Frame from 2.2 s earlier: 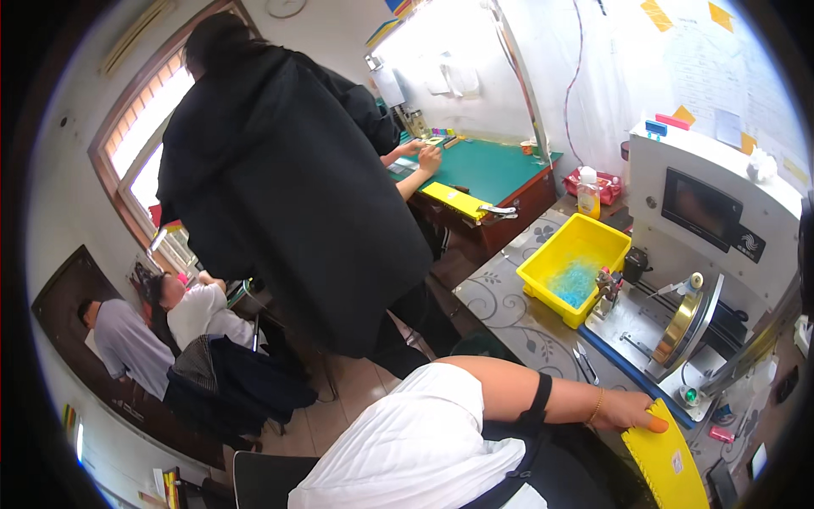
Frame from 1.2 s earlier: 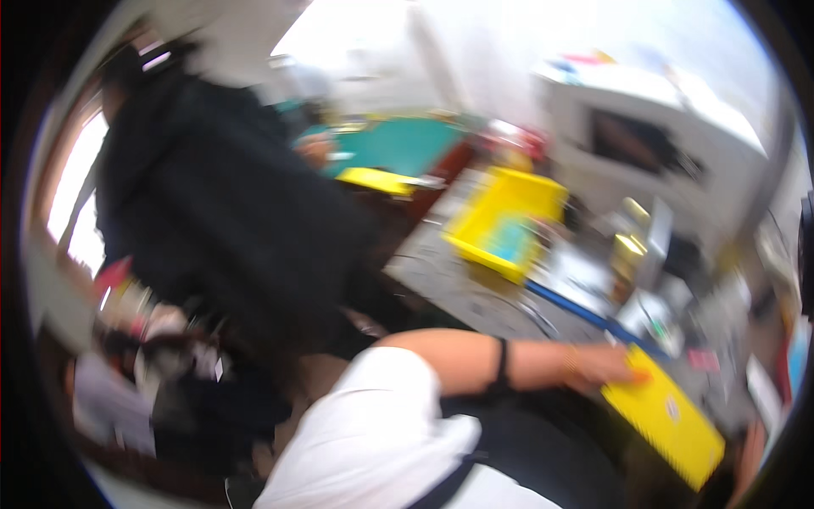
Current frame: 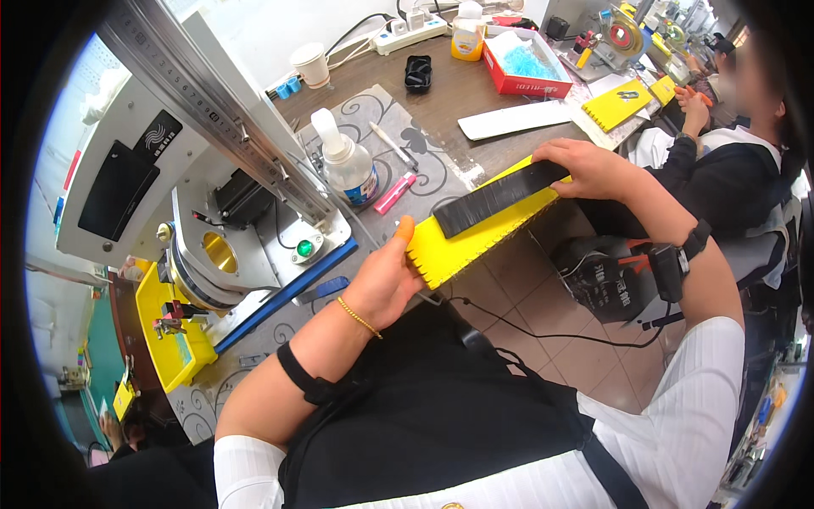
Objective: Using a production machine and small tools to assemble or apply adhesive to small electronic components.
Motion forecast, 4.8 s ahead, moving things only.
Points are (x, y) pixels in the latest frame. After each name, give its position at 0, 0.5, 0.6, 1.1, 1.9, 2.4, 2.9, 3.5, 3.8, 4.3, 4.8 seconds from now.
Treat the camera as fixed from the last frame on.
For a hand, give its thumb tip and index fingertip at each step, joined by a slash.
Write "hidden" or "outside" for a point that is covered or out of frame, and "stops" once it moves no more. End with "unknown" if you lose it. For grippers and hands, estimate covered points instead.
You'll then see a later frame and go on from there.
yellow notched board: (483, 229) (493, 222) (492, 221) (506, 210) stops
left hand: (411, 219)/(441, 229) (438, 299)/(422, 230) (438, 297)/(426, 228) (443, 286)/(432, 220) (458, 294)/(448, 214) (485, 296)/(480, 235) (493, 296)/(482, 232) (478, 258)/(499, 233) (315, 189)/(384, 165) (306, 197)/(332, 201) (326, 251)/(343, 257)
right hand: (559, 186)/(540, 159) (553, 192)/(534, 169) (553, 190)/(534, 168) (583, 156)/(577, 141) (590, 184)/(591, 185) (584, 187)/(586, 191) (601, 173)/(599, 176) (591, 364)/(592, 361) (372, 144)/(378, 143) (297, 115)/(309, 119) (331, 173)/(339, 173)

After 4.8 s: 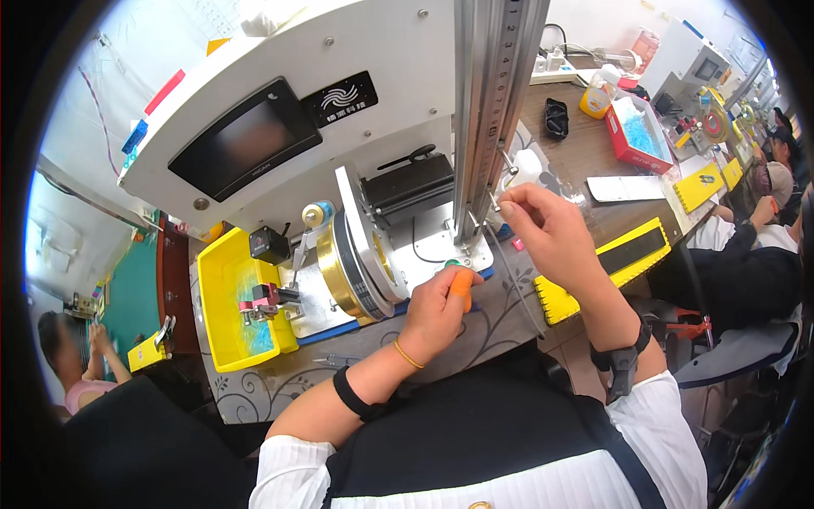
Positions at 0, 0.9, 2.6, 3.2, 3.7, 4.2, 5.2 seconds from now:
left hand: (470, 275)/(477, 282) (328, 297)/(345, 272) (297, 335)/(296, 330) (323, 309)/(352, 290) (311, 276)/(326, 260) (316, 288)/(332, 269) (307, 281)/(316, 268)
right hand: (508, 209)/(508, 208) (411, 253)/(403, 246) (286, 298)/(290, 294) (275, 245)/(286, 229) (277, 245)/(282, 225) (303, 284)/(295, 279) (303, 281)/(292, 272)

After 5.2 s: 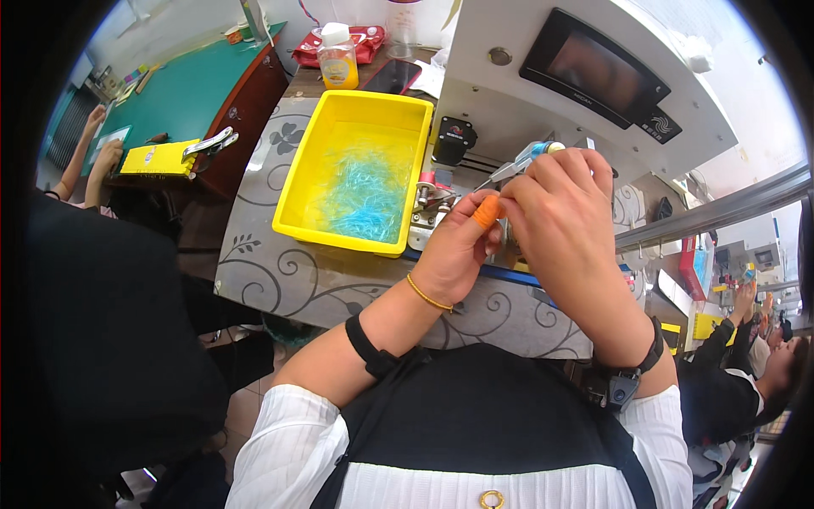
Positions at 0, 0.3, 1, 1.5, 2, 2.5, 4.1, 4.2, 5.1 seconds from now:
small white glue bottle: hidden hidden hidden (711, 242) (711, 242) hidden hidden hidden (663, 242)
left hand: (485, 201)/(496, 196) (462, 222)/(486, 217) (409, 213)/(409, 215) (393, 207)/(398, 215) (386, 204)/(389, 210) (407, 215)/(407, 217) (410, 217)/(408, 224) (414, 226)/(405, 227) (412, 210)/(417, 207)
right hand: (517, 204)/(519, 189) (497, 233)/(502, 226) (703, 460)/(681, 482) (716, 435)/(698, 464) (648, 384)/(618, 374) (539, 349)/(545, 347) unknown

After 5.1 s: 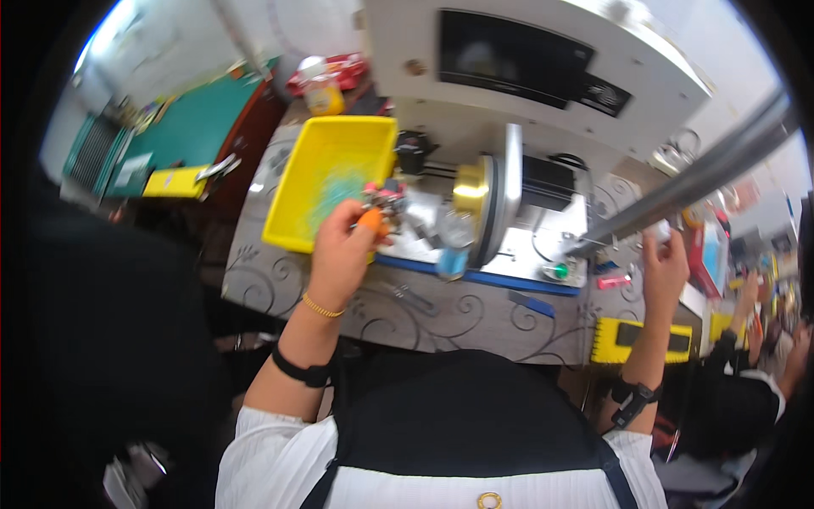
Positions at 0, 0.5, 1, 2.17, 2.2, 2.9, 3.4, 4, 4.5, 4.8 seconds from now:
small white glue bottle: (659, 233) (709, 281) (526, 162) (525, 162) (527, 162) (513, 160) (728, 294) hidden hidden hidden
metal thread snips: (413, 298) (413, 298) (413, 298) (413, 298) (413, 298) (413, 298) (413, 298) (413, 298) (402, 293) (426, 308)
left hand: (372, 218)/(378, 216) (374, 226)/(379, 220) (386, 232)/(380, 225) (386, 229)/(378, 227) (386, 230)/(378, 227) (383, 229)/(376, 227) (364, 231)/(357, 228) (367, 231)/(368, 232) (413, 187)/(412, 181) (426, 196)/(427, 191)
right hand: (648, 234)/(660, 233) (725, 287)/(720, 260) (474, 160)/(491, 128) (470, 159)/(492, 134) (474, 159)/(496, 134) (463, 164)/(485, 134) (744, 293)/(741, 262) (574, 314)/(581, 302) (406, 309)/(412, 288) (434, 316)/(439, 304)

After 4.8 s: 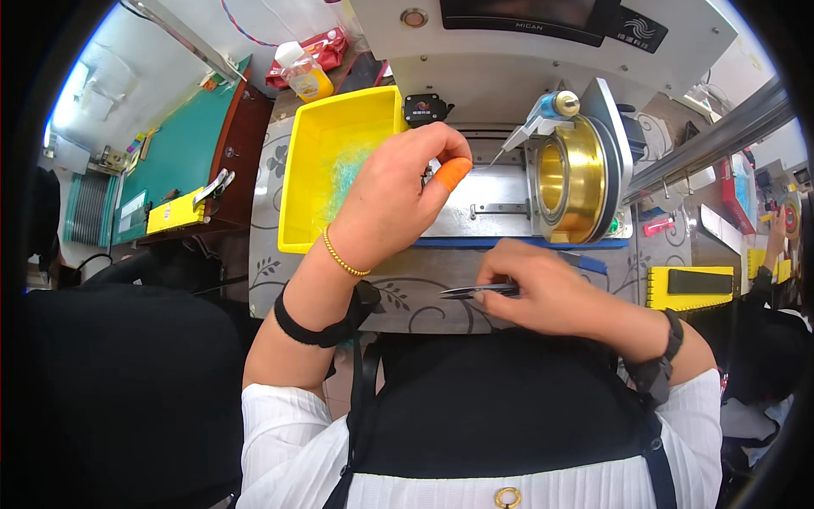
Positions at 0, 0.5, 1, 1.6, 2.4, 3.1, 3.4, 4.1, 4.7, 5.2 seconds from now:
metal thread snips: (478, 291) (452, 185) (453, 177) (456, 180) (478, 258) stops
left hand: (458, 166)/(459, 161) (436, 142)/(438, 143) (438, 143)/(440, 143) (438, 144)/(440, 144) (329, 180)/(310, 154) (287, 162)/(312, 141) (300, 180)/(304, 144) (318, 202)/(309, 154) (375, 216)/(352, 178) (393, 208)/(370, 173)
right hand: (487, 297)/(490, 283) (469, 210)/(475, 191) (469, 199)/(490, 198) (469, 199)/(487, 197) (458, 188)/(460, 176) (473, 194)/(458, 146) (469, 178)/(462, 160) (466, 174)/(463, 166) (490, 153)/(488, 152) (496, 151)/(497, 150)

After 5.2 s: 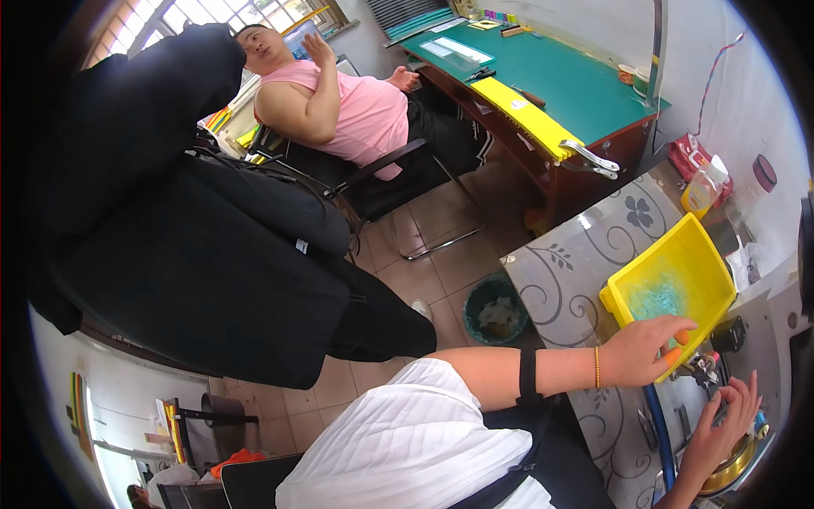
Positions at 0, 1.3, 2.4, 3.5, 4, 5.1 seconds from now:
left hand: (672, 355)/(690, 325) outside (690, 508)/outside outside outside (616, 493)/(634, 486)

